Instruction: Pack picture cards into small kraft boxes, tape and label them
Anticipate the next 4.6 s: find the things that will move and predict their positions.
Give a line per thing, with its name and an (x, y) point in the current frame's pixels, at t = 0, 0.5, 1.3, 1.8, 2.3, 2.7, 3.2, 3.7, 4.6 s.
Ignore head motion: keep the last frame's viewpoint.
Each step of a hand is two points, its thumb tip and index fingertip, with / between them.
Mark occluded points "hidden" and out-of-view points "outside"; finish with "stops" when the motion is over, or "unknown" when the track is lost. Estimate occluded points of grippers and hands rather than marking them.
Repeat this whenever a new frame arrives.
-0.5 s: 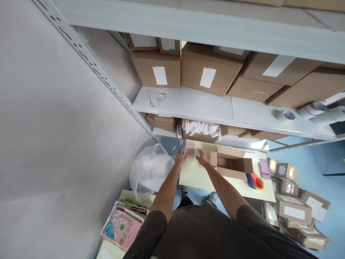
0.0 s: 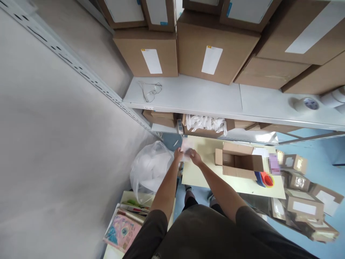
pink pack of picture cards: (187, 147) (206, 141) (249, 158) (242, 161) (239, 160) (246, 163) (246, 163) (246, 163) hidden

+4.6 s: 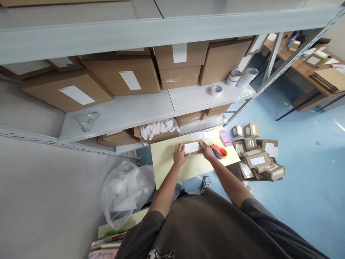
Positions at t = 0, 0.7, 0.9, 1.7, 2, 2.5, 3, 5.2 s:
small kraft box: (191, 148) (194, 150) (194, 149) (194, 153) (194, 153) (196, 156) (195, 155) hidden
orange and blue tape dispenser: (218, 152) (218, 152) (219, 149) (201, 148) (199, 152) (199, 153) (204, 150) (201, 152)
left hand: (189, 154)/(185, 145) (190, 159)/(186, 147) (188, 159)/(185, 147) (190, 160)/(186, 148) (190, 161)/(187, 147) (191, 148)/(191, 149) (179, 149)/(182, 151) unknown
right hand: (200, 150)/(200, 143) (223, 149)/(223, 142) (220, 153)/(218, 150) (203, 152)/(203, 150) (199, 155)/(201, 152) (200, 155)/(201, 152) (204, 153)/(207, 151) (199, 155)/(204, 152)

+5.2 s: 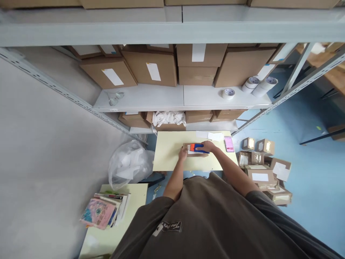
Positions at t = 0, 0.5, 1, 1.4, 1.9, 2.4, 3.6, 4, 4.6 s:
small kraft box: hidden (196, 149) (185, 147) (178, 149) (199, 149) (188, 147) (199, 151) (187, 148) (189, 147)
orange and blue tape dispenser: (198, 148) (220, 149) (199, 146) (184, 145) (217, 152) (207, 149) (226, 157) (198, 148) (200, 148)
right hand: (195, 150)/(201, 149) (216, 149)/(224, 149) (196, 145)/(204, 148) (180, 145)/(188, 144) (215, 152)/(223, 153) (203, 150)/(211, 151) (223, 157)/(232, 159) (196, 148)/(204, 149) (199, 148)/(206, 147)

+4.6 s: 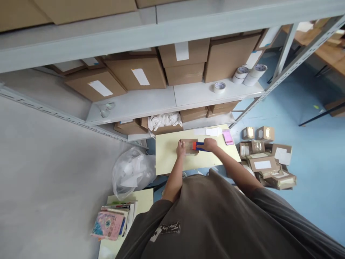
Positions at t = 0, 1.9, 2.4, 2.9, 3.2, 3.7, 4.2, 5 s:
orange and blue tape dispenser: (199, 146) (213, 150) stops
white shipping label: (199, 132) (199, 132) (199, 132) (199, 132) (200, 132) (201, 131) (192, 130) (179, 134)
left hand: (183, 141)/(181, 140) (185, 152)/(180, 145) (195, 135)/(194, 128) (201, 131)/(199, 128) (200, 131)/(198, 130) (200, 130)/(200, 131) (193, 129)/(190, 131) (175, 134)/(170, 128)

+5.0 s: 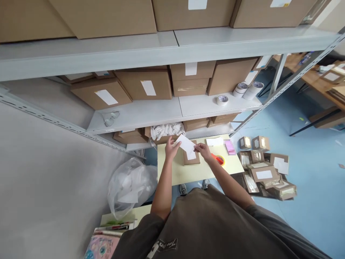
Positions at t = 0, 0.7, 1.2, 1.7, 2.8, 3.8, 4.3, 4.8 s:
white shipping label: (186, 144) (190, 147) (199, 146) (210, 147) (196, 145) (151, 157) (170, 146) (190, 153)
white label backing paper: hidden hidden hidden hidden (222, 151) (170, 130) hidden hidden
left hand: (182, 143)/(176, 137) (191, 153)/(190, 152) (202, 152)/(200, 152) (212, 153)/(209, 153) (187, 145)/(189, 147) (148, 158)/(152, 157) (173, 152)/(175, 152) (186, 155)/(187, 157)
right hand: (193, 146)/(195, 148) (199, 155)/(199, 157) (210, 155)/(210, 157) (221, 155)/(220, 158) (232, 153)/(232, 154) (168, 132)/(168, 130) (177, 149)/(177, 155) (191, 156)/(192, 160)

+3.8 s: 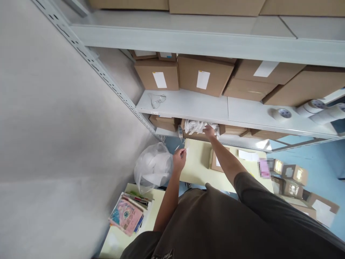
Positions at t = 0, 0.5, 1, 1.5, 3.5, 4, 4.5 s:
small kraft box: (218, 160) (218, 160) (218, 160) (218, 160) (223, 149) (293, 188) outside
white shipping label: (186, 150) (208, 146) (227, 159) (228, 161) (227, 151) (302, 193) outside
left hand: (185, 150)/(187, 151) (208, 153)/(210, 153) (218, 159)/(216, 162) (220, 161)/(220, 163) (219, 159)/(214, 148) unknown
right hand: (203, 130)/(204, 128) (213, 152)/(210, 157) (226, 164)/(223, 167) (225, 167)/(227, 172) (223, 161)/(224, 154) (283, 199)/(287, 196) outside

